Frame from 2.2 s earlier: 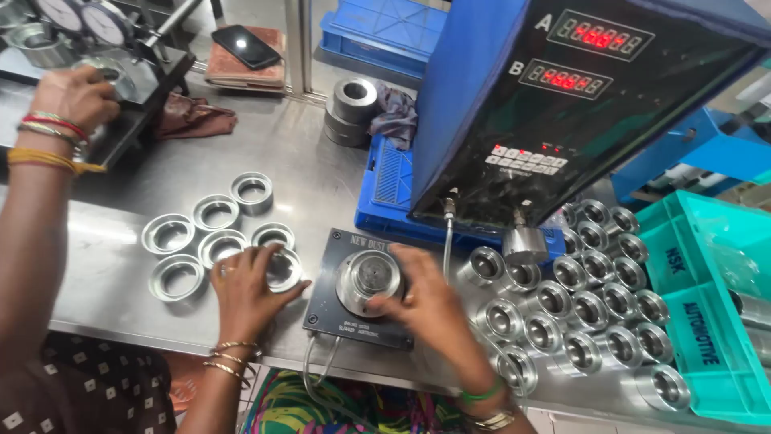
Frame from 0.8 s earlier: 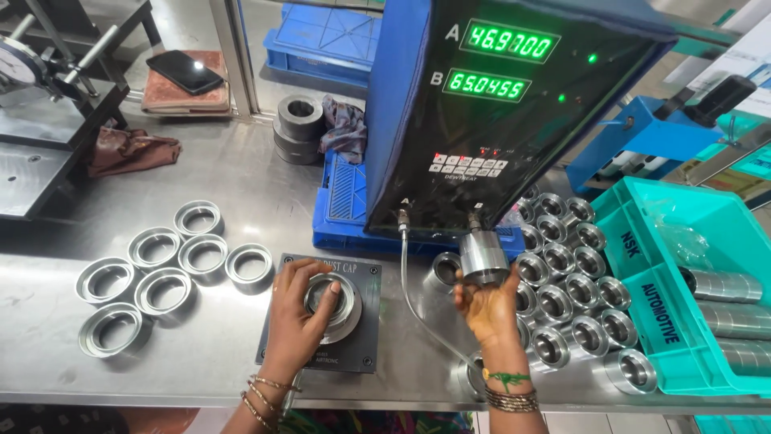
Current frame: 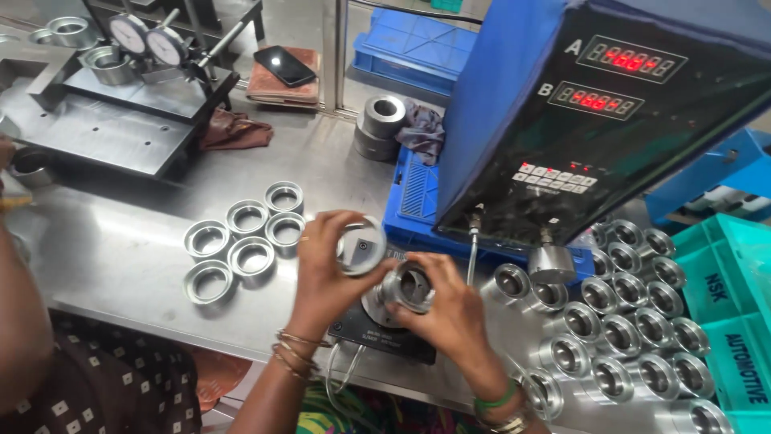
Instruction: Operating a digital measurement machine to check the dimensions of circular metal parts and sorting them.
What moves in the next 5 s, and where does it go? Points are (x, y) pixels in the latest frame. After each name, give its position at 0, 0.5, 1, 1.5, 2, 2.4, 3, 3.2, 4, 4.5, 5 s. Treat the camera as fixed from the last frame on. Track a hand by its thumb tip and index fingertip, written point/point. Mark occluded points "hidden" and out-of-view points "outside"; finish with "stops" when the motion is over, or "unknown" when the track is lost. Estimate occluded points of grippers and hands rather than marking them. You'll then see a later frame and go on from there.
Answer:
machined steel ring: (359, 247) (281, 275) (231, 265) stops
machined steel ring: (410, 286) (400, 283) (405, 276) (400, 281) (401, 281) (407, 275) (316, 296) (327, 284) (275, 238) (267, 231) (267, 231)
machined steel ring: (538, 393) (538, 393) (532, 375) (556, 277) (549, 269) (515, 314) (398, 279) (398, 279) (398, 279) (398, 279) (407, 275)
machined steel ring: (566, 356) (566, 356) (566, 356) (566, 356) (566, 356) (566, 356) (566, 356) (565, 350) (553, 270) (542, 266) (522, 313)
left hand: (394, 264)/(361, 217) (304, 283)/(294, 259) (423, 270)/(421, 247) (418, 270)/(411, 249) (425, 280)/(409, 250) (431, 299)/(409, 245) (338, 311)/(318, 272) (347, 304)/(339, 264) (294, 243)/(293, 231) (321, 253)/(319, 240) (427, 300)/(411, 248)
right hand: (389, 305)/(411, 255) (546, 346)/(558, 336) (502, 394)/(518, 340) (532, 282)/(568, 274) (584, 266)/(534, 259) (526, 309)/(517, 293) (450, 298)/(468, 273) (542, 341)/(562, 344) (535, 274)/(574, 276) (572, 266)/(551, 264) (543, 298)/(529, 291)

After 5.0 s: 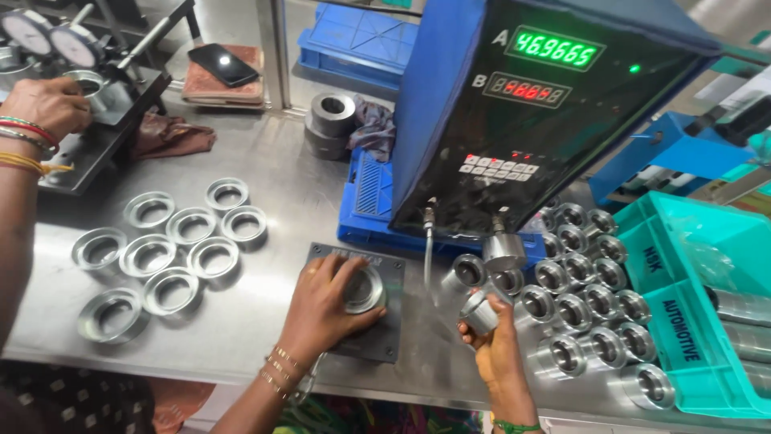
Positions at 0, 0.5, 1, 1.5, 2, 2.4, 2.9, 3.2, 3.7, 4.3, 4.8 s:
machined steel ring: (359, 289) (244, 294) (230, 286) (223, 285) stops
machined steel ring: (479, 313) (348, 297) (353, 293) (351, 289) (356, 295) (351, 268) (265, 300) (274, 276) (83, 250) stops
machined steel ring: (467, 271) (467, 271) (480, 332) (506, 264) (502, 269) (414, 298) (351, 294) (351, 294) (355, 288) (352, 289) (316, 254)
machined steel ring: (506, 281) (506, 281) (506, 281) (506, 281) (506, 281) (506, 281) (506, 281) (485, 322) (507, 263) (499, 265) (385, 299)
left hand: (381, 312)/(362, 261) (277, 301)/(244, 272) (256, 286)/(235, 267) (336, 284)/(328, 264) (378, 324)/(352, 266) (383, 297)/(352, 239) (292, 311)/(264, 277) (291, 285)/(269, 260) (343, 274)/(327, 248) (369, 303)/(342, 257) (362, 274)/(318, 226)
right hand: (497, 298)/(484, 292) (327, 330)/(350, 265) (461, 338)/(492, 303) (495, 266)/(527, 266) (527, 265)/(503, 260) (394, 317)/(422, 269) (444, 298)/(454, 290) (475, 334)/(505, 305) (496, 272)/(529, 270) (525, 265)/(500, 261) (364, 323)/(391, 266)

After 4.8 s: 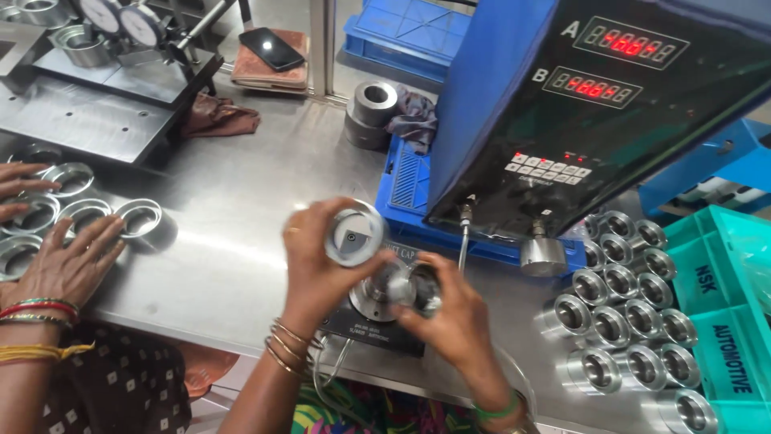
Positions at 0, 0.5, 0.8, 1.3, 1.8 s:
machined steel ring: (354, 236) (231, 262) (213, 253) stops
machined steel ring: (413, 287) (382, 281) (383, 281) (378, 277) (377, 278)
machined steel ring: (569, 316) (569, 316) (529, 339) (535, 263) (536, 264)
left hand: (396, 260)/(356, 208) (268, 275)/(240, 247) (382, 265)/(363, 231) (366, 252)/(350, 225) (369, 254)/(355, 228)
right hand: (392, 308)/(423, 254) (500, 292)/(510, 288) (508, 341)/(545, 328) (517, 271)/(555, 272) (570, 258)/(522, 252)

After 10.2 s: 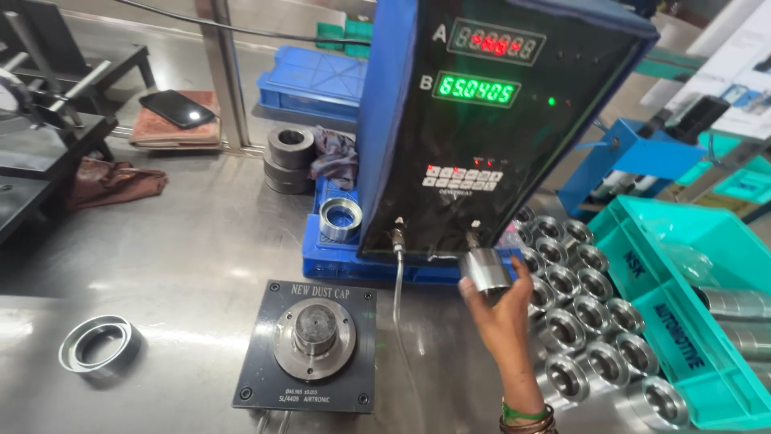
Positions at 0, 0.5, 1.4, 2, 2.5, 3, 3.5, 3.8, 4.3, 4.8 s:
machined steel ring: (485, 271) (492, 334) (305, 328) (321, 324) (320, 322) (315, 327) (200, 327) (165, 358) (123, 329) (123, 329)
machined steel ring: (563, 377) (563, 377) (565, 377) (490, 289) (487, 271) (481, 337) (315, 331) stops
machined steel ring: (564, 329) (564, 329) (564, 329) (564, 329) (564, 329) (564, 329) (564, 329) (564, 329) (542, 384) (490, 279)
right hand: (487, 278)/(505, 267) (477, 324)/(515, 297) (549, 396)/(567, 378) (473, 296)/(508, 281) (495, 274)/(492, 264) (474, 334)/(504, 308) (291, 367)/(304, 298) (421, 329)/(439, 308) (520, 387)/(553, 359) (469, 288)/(508, 278)

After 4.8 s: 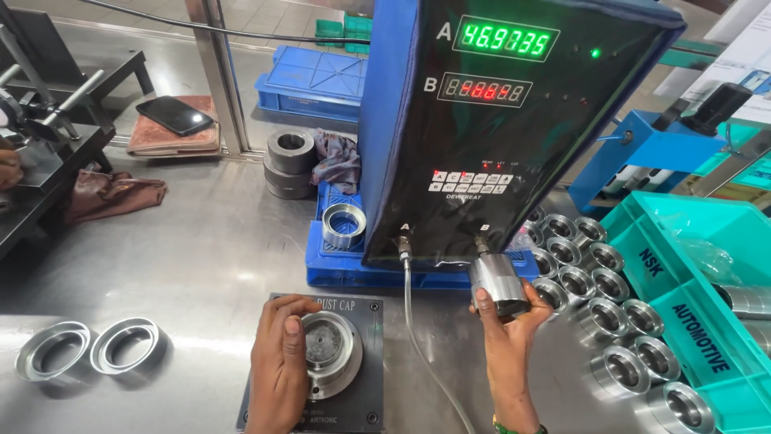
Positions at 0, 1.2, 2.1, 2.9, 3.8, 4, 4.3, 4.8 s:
machined steel ring: (323, 341) (322, 343) (330, 341) (186, 349) (165, 332) stops
machined steel ring: (500, 286) (496, 281) (460, 344) (318, 345) stops
machined steel ring: (623, 370) (623, 370) (623, 370) (623, 370) (499, 283) (498, 282) (492, 280) (492, 302)
left hand: (289, 316)/(317, 311) (297, 311)/(320, 313) (357, 377)/(325, 308) (223, 368)/(195, 334) (294, 315)/(310, 306) (300, 315)/(314, 308) (301, 322)/(312, 313) (344, 354)/(314, 318)
right hand: (479, 296)/(518, 285) (493, 283)/(520, 279) (452, 350)/(466, 313) (504, 357)/(523, 335) (487, 297)/(524, 283) (492, 289)/(521, 277) (476, 292)/(514, 271) (510, 296)/(499, 283)

